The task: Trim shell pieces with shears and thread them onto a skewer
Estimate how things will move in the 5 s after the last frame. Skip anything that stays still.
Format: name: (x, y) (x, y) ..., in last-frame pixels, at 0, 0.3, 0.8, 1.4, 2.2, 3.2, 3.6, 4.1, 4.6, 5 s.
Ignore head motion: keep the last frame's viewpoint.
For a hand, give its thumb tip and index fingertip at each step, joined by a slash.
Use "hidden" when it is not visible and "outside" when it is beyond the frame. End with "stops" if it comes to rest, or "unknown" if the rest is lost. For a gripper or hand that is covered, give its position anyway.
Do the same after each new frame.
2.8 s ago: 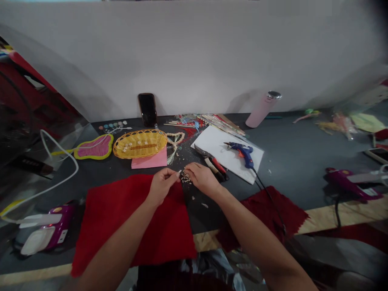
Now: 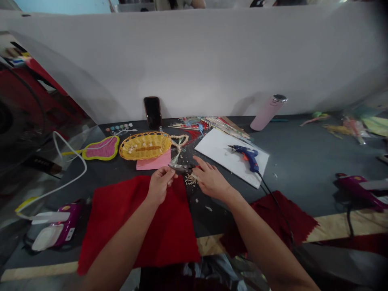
thin skewer with shell pieces: (169, 169) (170, 169) (170, 169) (171, 175) (172, 174) (171, 172) (172, 182) (173, 178) (175, 176) (175, 183)
left hand: (174, 170)/(171, 175) (175, 171)/(173, 175) (175, 171)/(173, 175) (176, 175)/(172, 178) (177, 174)/(176, 177) (177, 173)/(176, 177) (177, 178)/(175, 184) (175, 172)/(176, 178) (179, 175)/(177, 179) (178, 180)/(178, 183)
right hand: (202, 180)/(194, 173) (201, 178)/(193, 164) stops

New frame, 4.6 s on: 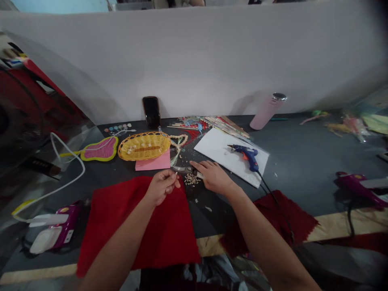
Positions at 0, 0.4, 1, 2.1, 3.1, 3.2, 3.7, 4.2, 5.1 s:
red and black handled shears: (190, 171) (190, 173) (190, 171) (190, 172) (189, 172) (189, 171) (190, 173) (202, 160) (210, 157)
left hand: (178, 175)/(176, 179) (177, 180)/(177, 183) (177, 177)/(176, 184) (177, 176)/(177, 181) (175, 176)/(175, 181) (174, 175)/(173, 180) (175, 176)/(176, 181) (173, 171)/(174, 174) (171, 169)/(173, 171)
right hand: (204, 176)/(191, 162) (202, 177)/(189, 163) (205, 177)/(191, 162) (203, 176)/(191, 163) (201, 177)/(189, 162) (200, 176)/(189, 163) (201, 177)/(190, 168) (203, 168)/(206, 153) (212, 164)/(215, 154)

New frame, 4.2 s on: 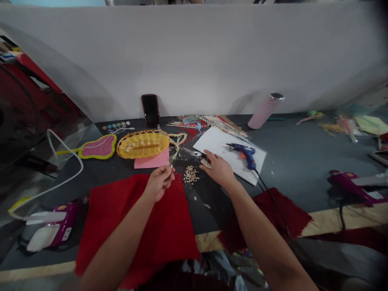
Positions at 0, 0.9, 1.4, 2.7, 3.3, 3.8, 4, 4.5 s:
red and black handled shears: (202, 158) (210, 155) (215, 159) stops
thin skewer with shell pieces: (170, 168) (170, 169) (165, 165) (171, 169) (177, 168) (178, 170) (177, 170) (178, 174)
left hand: (173, 169)/(174, 172) (171, 167)/(173, 169) (166, 164)/(168, 166) (173, 167)/(174, 169) (181, 170)/(181, 167) stops
right hand: (202, 166)/(205, 151) (211, 162)/(214, 152) (175, 151)/(173, 152) (201, 169)/(193, 168) (206, 164)/(204, 165) (202, 171)/(195, 172) (203, 170)/(197, 169) (198, 173)/(189, 174)

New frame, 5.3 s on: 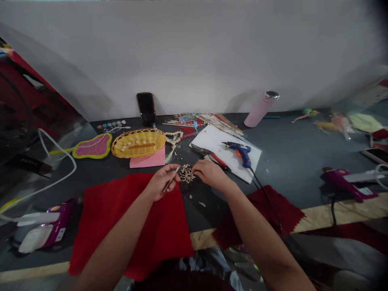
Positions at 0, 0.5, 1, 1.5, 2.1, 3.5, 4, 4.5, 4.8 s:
thin skewer with shell pieces: (172, 178) (172, 178) (173, 178) (173, 181) (177, 175) stops
left hand: (176, 172)/(179, 167) (177, 172)/(179, 168) (178, 173)/(180, 169) (179, 173)/(180, 173) (180, 175)/(180, 177) (183, 176)/(182, 178) (183, 176)/(182, 178) stops
right hand: (195, 172)/(193, 174) (191, 172)/(188, 173) (191, 170)/(188, 171) (184, 171)/(181, 172) (183, 173)/(181, 173) (186, 173)/(187, 177) stops

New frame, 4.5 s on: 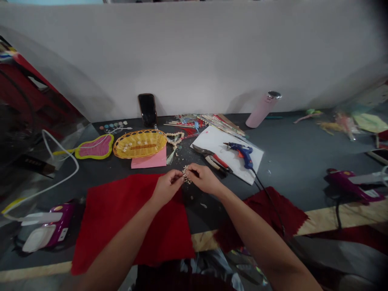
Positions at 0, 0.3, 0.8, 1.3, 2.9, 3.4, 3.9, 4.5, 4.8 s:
red and black handled shears: (212, 159) (212, 159) (212, 159) (212, 159) (196, 165) (183, 166) stops
thin skewer with shell pieces: (181, 175) (180, 175) (180, 174) (180, 174) (166, 167) stops
left hand: (184, 178)/(184, 177) (182, 177)/(182, 176) (181, 176)/(181, 177) (181, 176)/(180, 178) (167, 165)/(167, 171) (166, 164)/(165, 169) (169, 166)/(167, 172) stops
right hand: (188, 172)/(189, 176) (187, 172)/(187, 176) (186, 173)/(186, 176) (185, 173)/(185, 176) (199, 171)/(191, 166) (198, 176)/(190, 168) (198, 176)/(190, 169) (197, 177)/(186, 161) (196, 176)/(185, 161)

